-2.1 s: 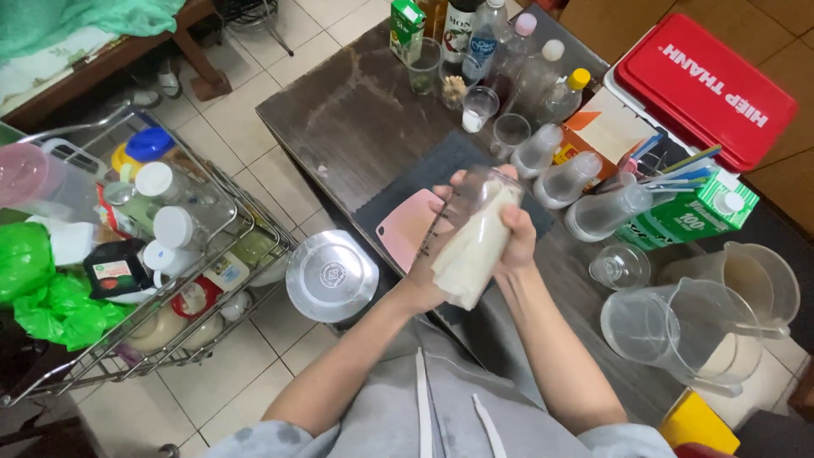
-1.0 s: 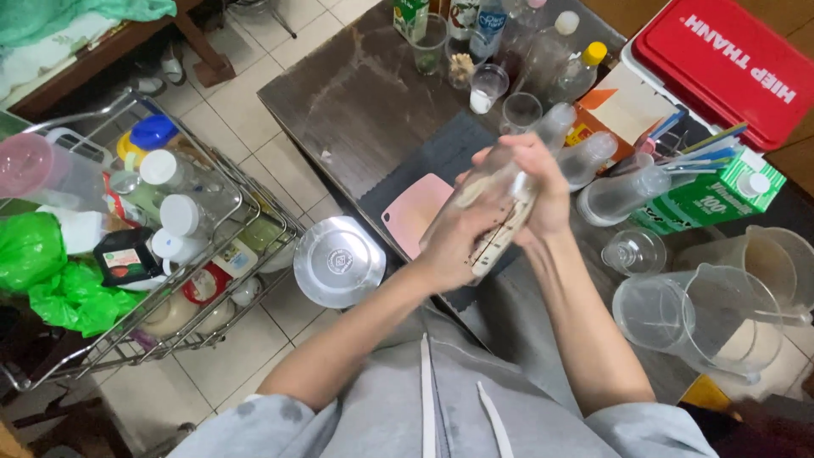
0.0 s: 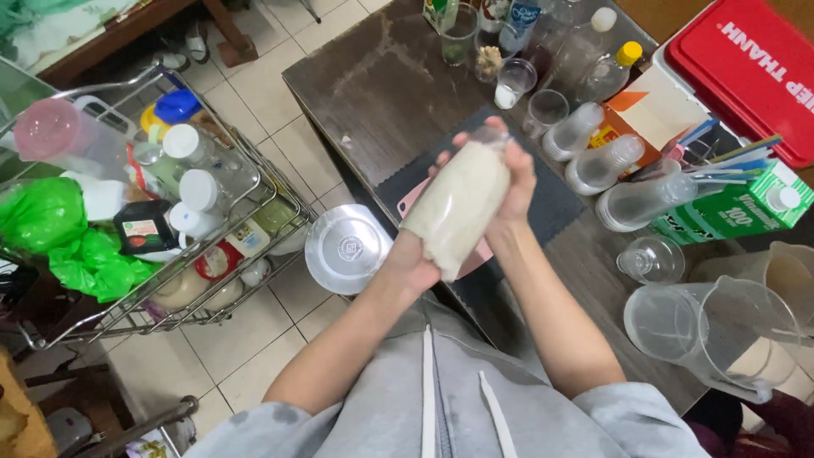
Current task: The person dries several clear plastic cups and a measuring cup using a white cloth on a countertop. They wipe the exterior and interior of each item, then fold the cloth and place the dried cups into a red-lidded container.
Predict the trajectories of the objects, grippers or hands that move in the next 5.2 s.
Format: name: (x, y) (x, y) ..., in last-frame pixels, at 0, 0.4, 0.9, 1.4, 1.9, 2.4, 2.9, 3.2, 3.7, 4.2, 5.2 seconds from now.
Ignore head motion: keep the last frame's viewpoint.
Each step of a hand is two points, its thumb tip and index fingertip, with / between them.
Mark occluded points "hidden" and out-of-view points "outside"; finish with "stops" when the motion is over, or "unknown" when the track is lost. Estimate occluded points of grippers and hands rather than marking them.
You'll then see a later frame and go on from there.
clear plastic shaker cup with measuring marks: (463, 197) (484, 197) (465, 233) (480, 212) (453, 238) (463, 229) (454, 207) (451, 215) (460, 228) (454, 204) (491, 206)
white cloth: (455, 207) (458, 205) (483, 184) (386, 139) (461, 191) (492, 211) (498, 223) (534, 222) (473, 201) (476, 199) (534, 163)
left hand: (479, 253)/(477, 199) (449, 227)/(440, 150) (494, 162)/(470, 169) (369, 111)/(420, 102) (480, 150)/(468, 121) (507, 155)/(481, 92) (435, 228)/(449, 210) (432, 221)/(456, 224) (481, 239)/(447, 198) (482, 258)/(443, 188) (508, 262)/(473, 169)
right hand: (514, 148)/(496, 123) (535, 131)/(496, 144) (499, 137)/(475, 170) (527, 134)/(498, 151) (492, 142)/(454, 166) (493, 144)/(457, 164) (502, 135)/(490, 150) (529, 134)/(529, 147) (500, 127)/(523, 142) (440, 202)/(460, 174) (508, 141)/(519, 140)

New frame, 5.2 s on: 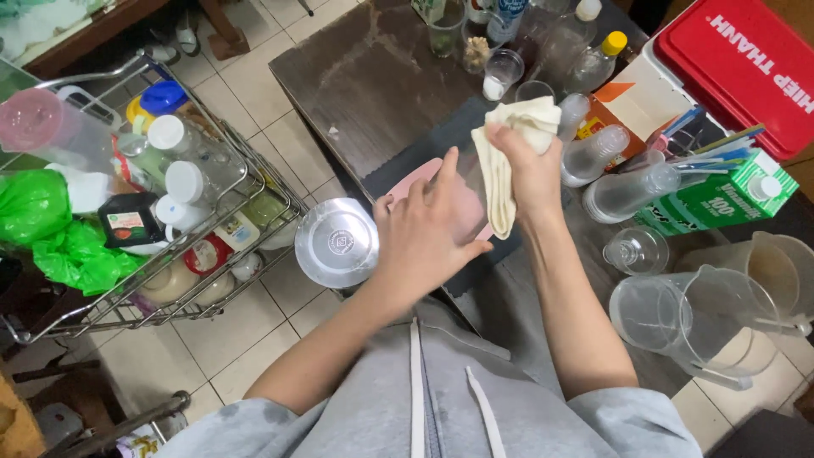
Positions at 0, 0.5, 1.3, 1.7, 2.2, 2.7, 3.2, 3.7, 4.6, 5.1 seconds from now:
clear plastic shaker cup with measuring marks: (468, 188) (471, 187) (456, 190) (459, 212) (482, 246) (481, 188) (522, 166) (533, 177) stops
white cloth: (513, 146) (532, 147) (528, 135) (457, 173) (492, 194) (552, 240) (577, 303) (596, 337) (564, 336) (558, 333)
left hand: (485, 245)/(451, 151) (482, 235)/(447, 166) (467, 247)/(430, 177) (477, 266)/(446, 208) (483, 287)/(468, 235) (481, 235)/(463, 180) (541, 205)/(558, 150) (581, 247)/(621, 175) (543, 274)/(555, 260) (501, 293)/(497, 295)
right hand: (486, 123)/(498, 123) (521, 126)/(524, 115) (527, 112)/(531, 110) (449, 186)/(461, 154) (469, 186)/(474, 198) (550, 216)/(549, 227) (592, 292)/(586, 290) (643, 334)/(620, 317) (621, 407)/(651, 409) (574, 416)/(584, 401)

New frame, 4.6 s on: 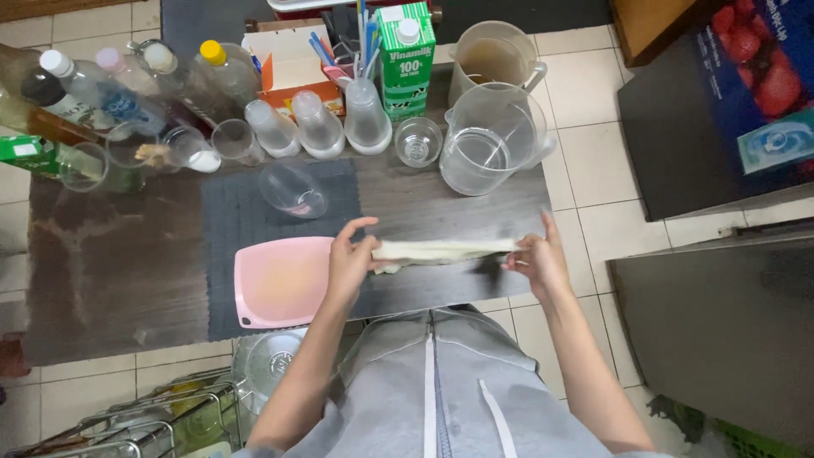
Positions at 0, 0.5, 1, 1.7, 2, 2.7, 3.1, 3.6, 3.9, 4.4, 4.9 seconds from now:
white cloth: (443, 252) (442, 250) (439, 254) (448, 245) (448, 246) (445, 250) (444, 246) (443, 246) (451, 246) (481, 243) (486, 241)
left hand: (378, 243)/(375, 221) (377, 284)/(380, 284) (378, 239)/(373, 235) (378, 284)/(379, 276) (377, 281)/(376, 279) (387, 280)/(387, 276) (423, 251)/(410, 220) (376, 233)/(369, 225) (402, 228)/(397, 221) (449, 221)/(454, 210) (456, 246)/(461, 232)
right hand: (520, 243)/(537, 216) (514, 277)/(510, 258) (497, 233)/(496, 217) (498, 271)/(501, 262) (514, 277)/(513, 273) (512, 259)/(509, 251) (466, 233)/(484, 210) (458, 232)/(461, 210) (449, 220)/(434, 225) (492, 232)/(493, 231) (487, 225)/(497, 214)

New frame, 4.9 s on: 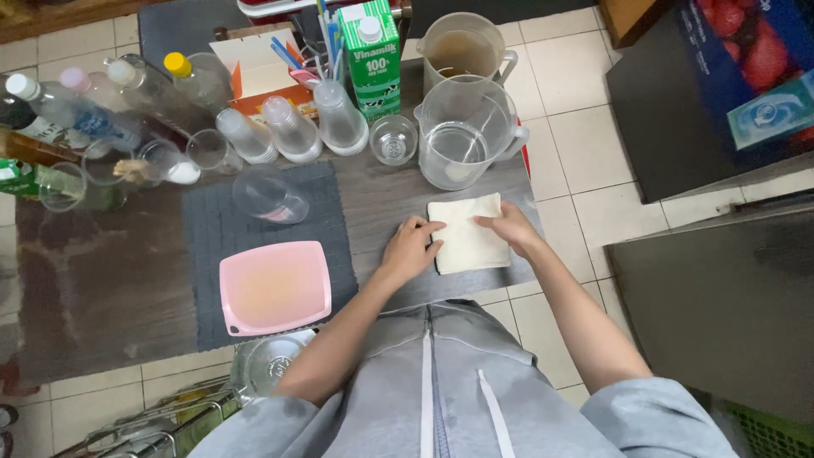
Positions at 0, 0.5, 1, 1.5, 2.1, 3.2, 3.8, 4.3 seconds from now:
clear plastic shaker cup with measuring marks: (271, 196) (271, 196) (271, 196) (271, 196) (271, 196) (270, 198) (382, 130) (388, 132)
white cloth: (468, 234) (470, 236) (433, 242) (393, 260) stops
clear domed shaker lid: (393, 140) (393, 140) (393, 140) (393, 140) (393, 140) (389, 150) (422, 184) (417, 173)
left hand: (438, 241)/(443, 226) (433, 232)/(423, 240) (402, 248)/(397, 250) (359, 253)/(356, 254) (359, 227)/(361, 230) (298, 216)/(270, 218) (396, 161)/(371, 146) (373, 171)/(355, 121)
right hand: (469, 217)/(480, 206) (496, 210)/(515, 199) (458, 221)/(463, 214) (408, 223)/(416, 211) (426, 222)/(427, 215) (399, 184)/(387, 174) (433, 211)/(419, 206) (426, 200)/(415, 197)

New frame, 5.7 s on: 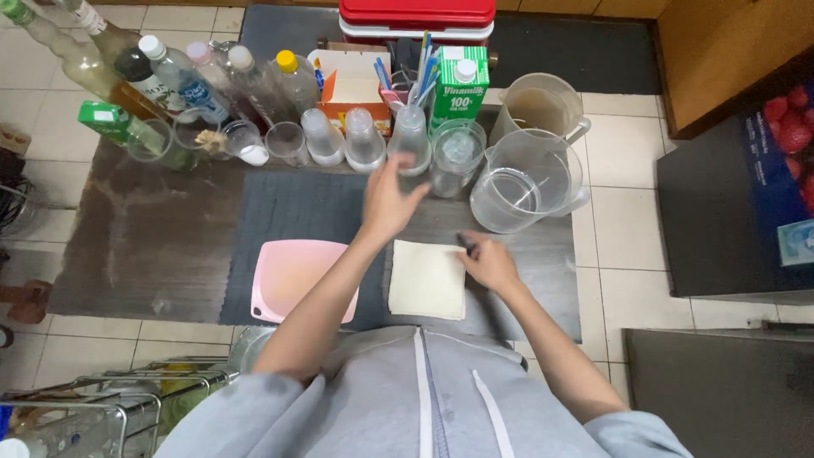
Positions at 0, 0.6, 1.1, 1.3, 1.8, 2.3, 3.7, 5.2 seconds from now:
white cloth: (427, 280) (424, 237) (424, 234) (422, 236) (426, 235) (426, 253) (424, 286) (419, 288)
left hand: (430, 191)/(417, 163) (408, 197)/(405, 177) (419, 230)/(421, 206) (411, 231)/(409, 210) (393, 257)/(387, 258) (391, 275)/(387, 275) (399, 278)/(392, 253) (324, 282)/(328, 278)
right hand: (459, 250)/(463, 236) (455, 212)/(458, 195) (424, 237)/(431, 211) (428, 242)/(434, 217) (446, 262)/(454, 265) (449, 279)/(458, 284) (444, 287)/(458, 254) (453, 176)/(451, 176)

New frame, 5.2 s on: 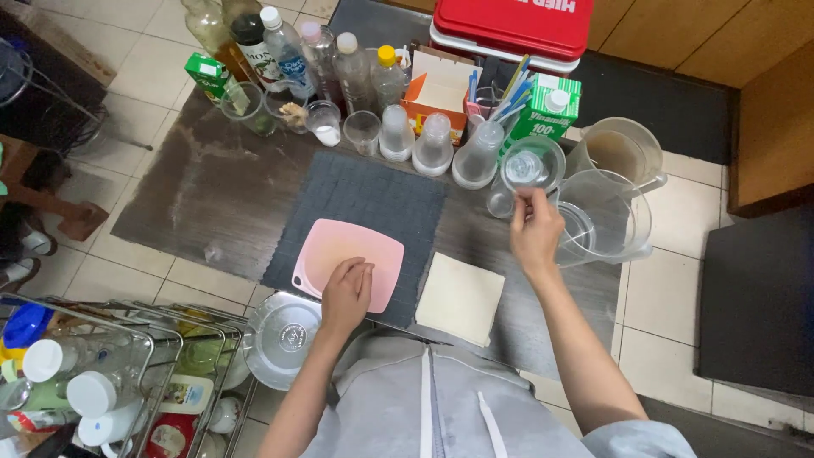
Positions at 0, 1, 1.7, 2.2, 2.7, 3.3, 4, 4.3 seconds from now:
clear plastic shaker cup with measuring marks: (515, 191) (515, 191) (515, 191) (515, 191) (515, 191) (518, 188) (527, 194) (540, 232)
clear domed shaker lid: (530, 167) (466, 219) (471, 228) stops
small clear shaker cap: hidden hidden (493, 224) (508, 258) (498, 262) (503, 260) (503, 260) hidden
left hand: (370, 270)/(373, 268) (376, 270)/(379, 268) (377, 273)/(380, 271) (378, 275)/(381, 273) (371, 275)/(374, 274) (370, 278)/(375, 277) (413, 266)/(415, 241) (500, 302)/(492, 208)
right hand: (518, 199)/(517, 198) (458, 236)/(466, 228) (494, 226)/(493, 228) (511, 264)/(511, 264) (478, 259)/(486, 244) (509, 219)/(524, 190) (514, 229)/(519, 230) (527, 278)/(526, 280)

